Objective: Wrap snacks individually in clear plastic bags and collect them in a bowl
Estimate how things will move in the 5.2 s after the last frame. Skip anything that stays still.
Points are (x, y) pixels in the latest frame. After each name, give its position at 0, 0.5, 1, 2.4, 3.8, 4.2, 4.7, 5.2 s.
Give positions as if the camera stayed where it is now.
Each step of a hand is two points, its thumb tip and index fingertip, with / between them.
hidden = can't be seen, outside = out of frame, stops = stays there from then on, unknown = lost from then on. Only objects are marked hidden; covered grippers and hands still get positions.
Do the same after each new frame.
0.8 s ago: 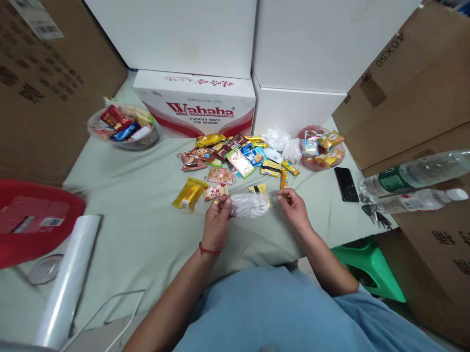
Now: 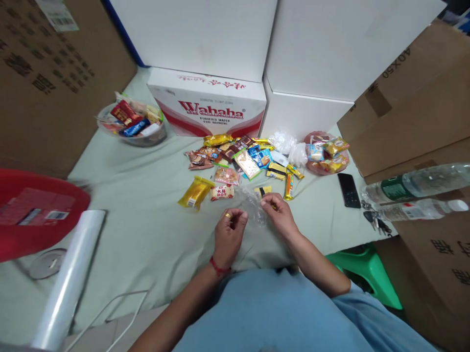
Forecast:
clear plastic bag: (251, 206) (258, 212) (253, 207) (238, 232) (239, 256) stops
yellow wrapped snack cake: (196, 194) (196, 194) (196, 194) (196, 194) (196, 194) (204, 183) (245, 224) (240, 231)
left hand: (248, 213)/(244, 216) (251, 214)/(246, 216) (221, 203)/(213, 209) (211, 205)/(210, 208) (222, 244)/(224, 223) (223, 245)/(225, 223) (226, 244)/(224, 220) (222, 241)/(223, 219)
right hand: (261, 202)/(261, 204) (263, 202)/(264, 204) (280, 200)/(281, 204) (269, 207)/(269, 211) (230, 185)/(221, 179) (211, 192)/(206, 177) (247, 236)/(240, 213) (250, 239)/(239, 228)

